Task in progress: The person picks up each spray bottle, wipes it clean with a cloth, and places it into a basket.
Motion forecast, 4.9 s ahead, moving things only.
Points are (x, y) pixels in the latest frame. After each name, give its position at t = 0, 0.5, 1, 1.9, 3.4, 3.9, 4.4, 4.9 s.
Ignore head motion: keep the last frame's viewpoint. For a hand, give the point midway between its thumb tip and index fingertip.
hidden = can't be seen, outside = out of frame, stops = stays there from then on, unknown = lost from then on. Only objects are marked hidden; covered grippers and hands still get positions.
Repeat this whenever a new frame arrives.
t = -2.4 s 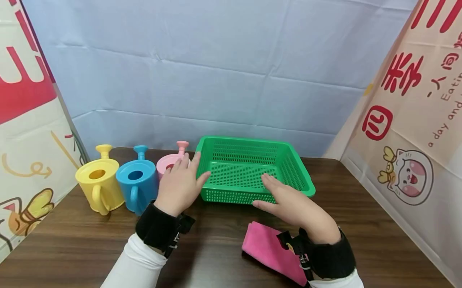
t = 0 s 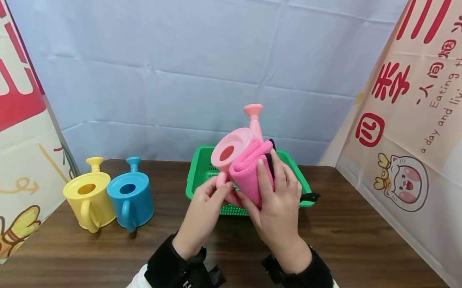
pink watering can: (234, 153) (234, 154) (253, 175) (241, 169) (234, 153) (232, 158) (246, 172) (245, 169)
pink cloth with black trim: (250, 170) (250, 166) (286, 174) (265, 172) (249, 168) (254, 166) (274, 174) (274, 173)
left hand: (240, 187) (243, 187) (246, 198) (244, 193) (241, 187) (244, 186) (245, 193) (240, 189)
right hand: (256, 175) (259, 172) (292, 157) (273, 169) (254, 178) (260, 174) (281, 163) (275, 162)

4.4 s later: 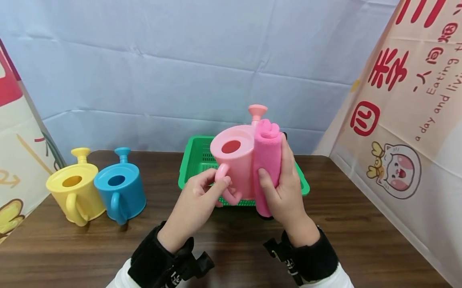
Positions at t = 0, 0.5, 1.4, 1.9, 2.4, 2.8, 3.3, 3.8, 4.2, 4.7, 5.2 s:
pink watering can: (238, 160) (237, 158) (247, 162) (223, 136) (240, 161) (236, 159) (229, 156) (242, 162) (224, 136) (241, 161) (242, 165)
pink cloth with black trim: (267, 162) (268, 161) (281, 161) (232, 159) (275, 163) (266, 162) (255, 161) (277, 162) (235, 159) (275, 162) (277, 162)
left hand: (237, 183) (232, 178) (237, 182) (230, 173) (235, 184) (232, 181) (236, 181) (235, 182) (231, 181) (238, 185) (236, 184)
right hand: (274, 151) (268, 150) (287, 146) (236, 174) (281, 152) (271, 156) (263, 163) (283, 152) (240, 175) (280, 154) (283, 151)

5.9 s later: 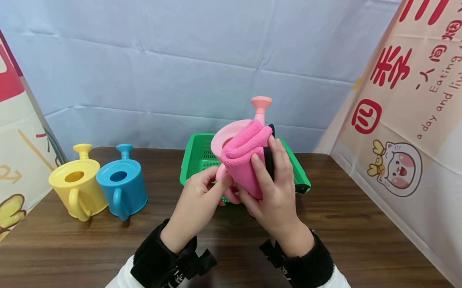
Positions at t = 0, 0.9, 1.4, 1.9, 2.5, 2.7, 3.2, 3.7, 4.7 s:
pink watering can: (225, 140) (237, 160) (241, 158) (239, 161) (238, 156) (237, 155) (211, 158) (234, 162) (212, 156)
pink cloth with black trim: (245, 156) (267, 161) (273, 158) (272, 160) (271, 164) (270, 166) (237, 165) (275, 159) (240, 164)
left hand: (241, 180) (234, 183) (239, 185) (233, 186) (232, 189) (231, 191) (236, 191) (233, 193) (234, 195)
right hand: (250, 169) (271, 158) (277, 157) (281, 155) (277, 159) (277, 158) (247, 172) (284, 149) (249, 167)

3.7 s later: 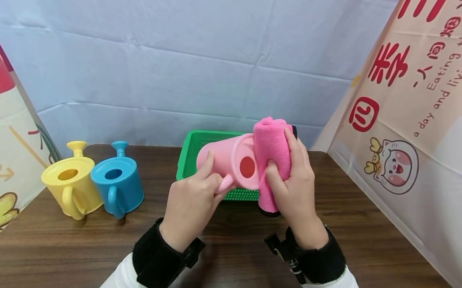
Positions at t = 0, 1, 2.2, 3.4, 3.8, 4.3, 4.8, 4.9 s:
pink watering can: (231, 160) (208, 154) (231, 162) (227, 160) (213, 152) (247, 158) (235, 158) (231, 157)
pink cloth with black trim: (272, 157) (237, 162) (274, 160) (262, 157) (243, 162) (300, 143) (280, 156) (277, 156)
left hand: (229, 192) (230, 193) (232, 195) (231, 194) (235, 186) (236, 186) (218, 171) (215, 169)
right hand: (282, 147) (246, 166) (281, 144) (270, 150) (256, 164) (307, 138) (286, 149) (283, 150)

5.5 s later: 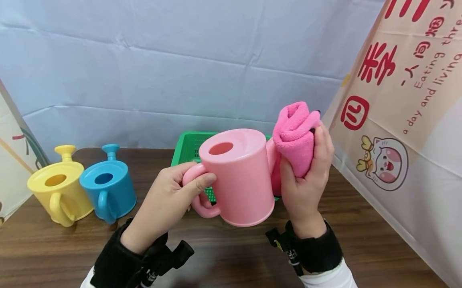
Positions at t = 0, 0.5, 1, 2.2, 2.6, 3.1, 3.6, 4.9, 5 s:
pink watering can: (239, 176) (226, 157) (221, 152) (235, 171) (234, 164) (233, 167) (230, 162) (211, 146) (215, 149)
pink cloth with black trim: (295, 142) (279, 153) (280, 172) (287, 167) (284, 167) (286, 169) (279, 170) (262, 172) (265, 168)
left hand: (217, 181) (200, 162) (193, 163) (203, 176) (203, 173) (203, 176) (211, 177) (205, 169) (209, 169)
right hand: (304, 141) (285, 147) (282, 149) (295, 138) (283, 147) (288, 144) (280, 150) (267, 158) (269, 157)

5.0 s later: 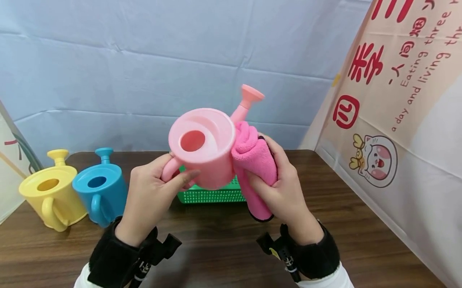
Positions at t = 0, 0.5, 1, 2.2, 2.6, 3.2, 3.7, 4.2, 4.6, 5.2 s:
pink watering can: (206, 148) (227, 159) (218, 157) (232, 187) (228, 174) (230, 187) (228, 180) (226, 175) (223, 164) (199, 164)
pink cloth with black trim: (255, 166) (268, 151) (330, 139) hidden (285, 158) (299, 170) (306, 171) (302, 169) (317, 163) (280, 179)
left hand: (200, 168) (207, 193) (210, 172) (198, 212) (206, 204) (201, 217) (210, 197) (206, 192) (204, 169) (176, 147)
right hand: (259, 155) (274, 143) (335, 135) unknown

